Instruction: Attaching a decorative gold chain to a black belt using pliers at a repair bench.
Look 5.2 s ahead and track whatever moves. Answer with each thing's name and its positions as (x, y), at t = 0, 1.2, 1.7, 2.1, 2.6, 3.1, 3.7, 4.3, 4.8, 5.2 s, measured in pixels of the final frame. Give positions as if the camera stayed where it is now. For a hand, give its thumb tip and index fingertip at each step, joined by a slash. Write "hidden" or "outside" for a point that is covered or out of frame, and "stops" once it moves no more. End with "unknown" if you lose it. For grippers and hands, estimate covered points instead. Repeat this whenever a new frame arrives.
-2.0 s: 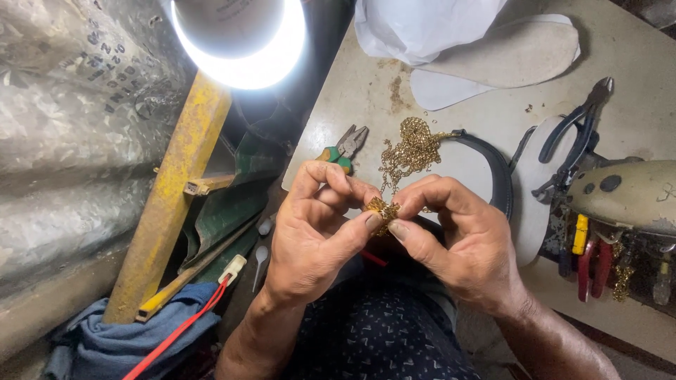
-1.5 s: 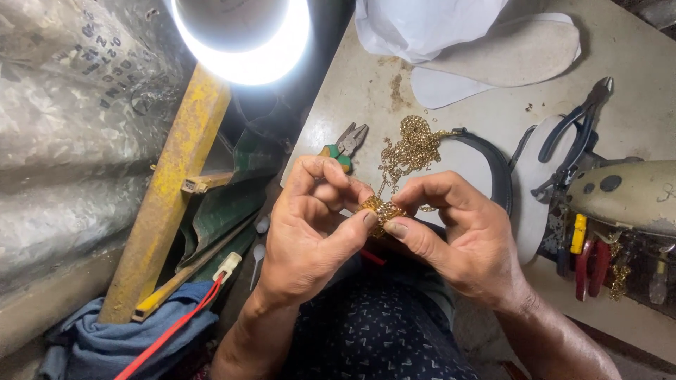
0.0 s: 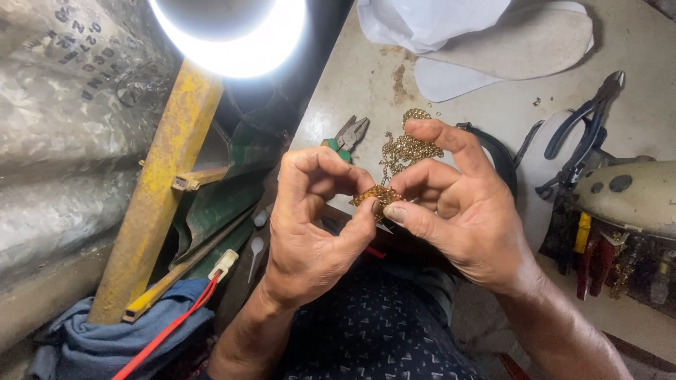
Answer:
left hand: (377, 202)/(343, 174) (373, 207)/(349, 199) (374, 209)/(358, 194) (366, 201)/(342, 165) (369, 198)/(340, 173) (374, 200)/(345, 182) (378, 197)/(351, 189) stops
right hand: (397, 212)/(411, 129) (391, 210)/(438, 97) (385, 213)/(431, 110) (395, 214)/(433, 110) (393, 211)/(423, 120) (396, 212)/(419, 121) (401, 208)/(427, 133) (401, 210)/(433, 134) (403, 215)/(424, 142) (403, 217)/(419, 136)

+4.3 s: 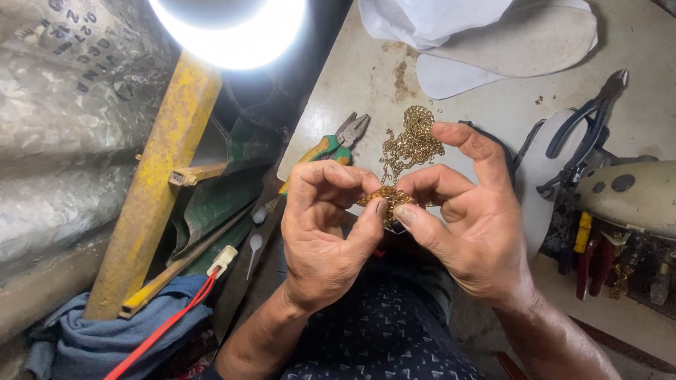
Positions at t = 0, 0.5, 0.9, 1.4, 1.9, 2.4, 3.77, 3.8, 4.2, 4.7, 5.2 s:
gold chain: (407, 148) (407, 148) (406, 148) (406, 149) (406, 149) (402, 148) (409, 151) (410, 151) (444, 129) (439, 116) (432, 114)
black belt with gold link ends: (507, 160) (506, 161) (503, 160) (503, 162) (501, 162) (496, 162) (504, 166) (508, 166) (537, 178) (528, 164) (517, 162)
left hand: (382, 206)/(350, 185) (387, 210)/(357, 188) (384, 212)/(353, 189) (380, 218)/(349, 200) (375, 217)/(339, 202) (372, 217)/(340, 196) (371, 219)/(353, 201) (370, 217)/(352, 198) (352, 188)/(314, 173) (327, 164)/(277, 143) (327, 166)/(281, 148)
right hand: (403, 209)/(436, 133) (405, 215)/(427, 140) (405, 216)/(422, 134) (399, 216)/(428, 151) (395, 219)/(425, 163) (393, 220)/(419, 166) (392, 222)/(431, 177) (392, 220)/(432, 175) (379, 188)/(366, 138) (350, 160)/(336, 161) (351, 159)/(340, 160)

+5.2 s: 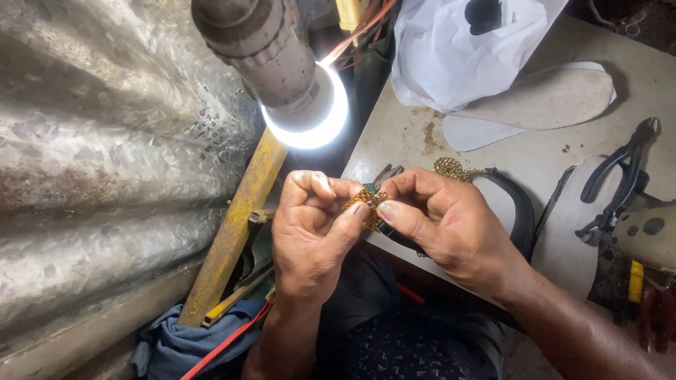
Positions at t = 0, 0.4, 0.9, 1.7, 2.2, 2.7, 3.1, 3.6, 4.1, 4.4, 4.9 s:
gold chain: (448, 170) (441, 174) (440, 175) (443, 177) (443, 178) (440, 180) stops
black belt with gold link ends: (523, 208) (509, 204) (507, 202) (517, 198) (517, 199) (520, 200) (528, 196) (529, 196) (525, 194) stops
left hand: (364, 210)/(330, 197) (365, 214)/(334, 194) (368, 216)/(336, 196) (372, 223)/(340, 207) (373, 229)/(345, 213) (374, 233)/(341, 220) (382, 237)/(346, 235) (386, 237)/(355, 229) (382, 237)/(351, 223) (385, 237)/(352, 224) (388, 239)/(357, 222)
right hand: (383, 205)/(376, 206) (386, 213)/(379, 214) (391, 218)/(382, 218) (396, 216)/(388, 222) (396, 217)/(386, 219) (394, 226)/(390, 229) (398, 228)/(399, 235) (402, 236)/(401, 236) (396, 236)/(401, 227) (397, 236)/(396, 229) (410, 234)/(408, 229)

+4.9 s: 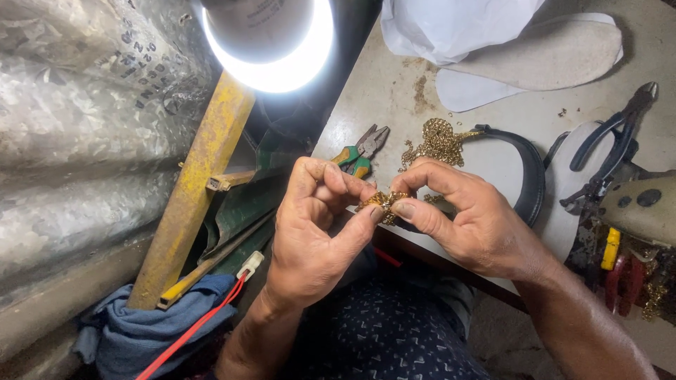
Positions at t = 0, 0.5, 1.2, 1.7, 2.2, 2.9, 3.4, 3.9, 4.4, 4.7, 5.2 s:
black belt with gold link ends: (533, 166) (530, 165) (529, 165) (527, 164) (526, 164) (528, 165) (528, 166) stops
left hand: (377, 212)/(341, 193) (374, 212)/(343, 189) (378, 211)/(344, 195) (377, 215)/(357, 190) (377, 212)/(360, 184) (378, 204)/(363, 181) (376, 207)/(360, 185) (380, 207)/(356, 190) (380, 214)/(358, 191) (386, 219)/(363, 193) (387, 224)/(362, 204)
right hand: (401, 206)/(397, 200) (397, 214)/(395, 209) (395, 212)/(397, 208) (396, 218)/(400, 213) (393, 216)/(404, 213) (404, 211)/(398, 201) (397, 219)/(396, 209) (400, 215)/(396, 208) (402, 220)/(399, 211) (407, 224)/(403, 217) (405, 223)/(405, 221)

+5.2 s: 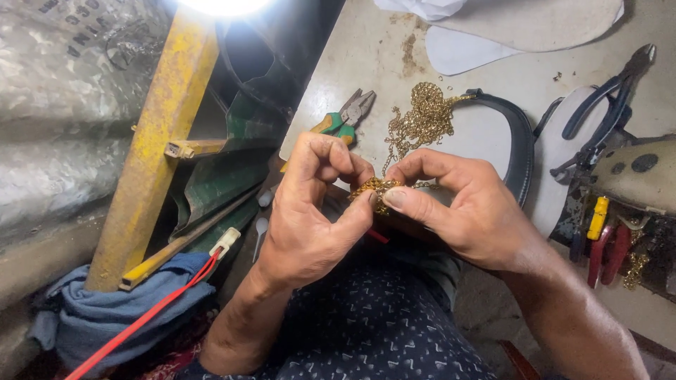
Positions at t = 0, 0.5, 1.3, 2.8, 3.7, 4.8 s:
gold chain: (420, 123) (425, 125) (424, 122) (409, 183) (410, 127) (405, 145)
black belt with gold link ends: (521, 131) (528, 134) (526, 130) (547, 113) (535, 102) (536, 115)
left hand: (371, 195)/(343, 173) (383, 195)/(376, 174) (372, 186)/(377, 184) (324, 132)/(318, 99) (326, 133)/(292, 108) (350, 162)/(321, 126)
right hand: (391, 194)/(392, 192) (405, 198)/(402, 192) (401, 193)/(400, 186) (350, 135)/(343, 141) (356, 132)/(352, 138) (372, 167)/(366, 157)

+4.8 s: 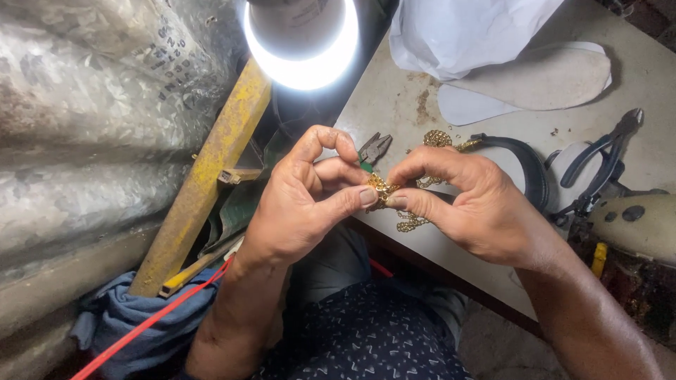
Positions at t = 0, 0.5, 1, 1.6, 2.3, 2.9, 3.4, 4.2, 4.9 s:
gold chain: (420, 184) (434, 142) (433, 152) (434, 157) (434, 161) (452, 153) (447, 184) (441, 215) (429, 231)
black belt with gold link ends: (530, 167) (528, 167) (533, 166) (534, 167) (534, 167) (555, 178) (576, 190) (571, 209) (563, 206)
green and yellow pliers: (365, 159) (365, 159) (365, 159) (365, 159) (365, 159) (365, 159) (365, 159) (363, 166) (355, 230)
left hand: (372, 195)/(350, 163) (378, 202)/(350, 180) (387, 208)/(364, 182) (385, 207)/(372, 180) (391, 208)/(368, 189) (394, 199)/(376, 178) (383, 180)/(357, 155) (359, 189)/(348, 153) (363, 257)/(358, 256)
right hand: (390, 200)/(386, 191) (394, 208)/(394, 201) (407, 208)/(404, 202) (411, 215)/(408, 206) (407, 221)/(406, 211) (419, 211)/(409, 198) (410, 183)/(405, 179) (456, 190)/(445, 180) (433, 189)/(428, 194)

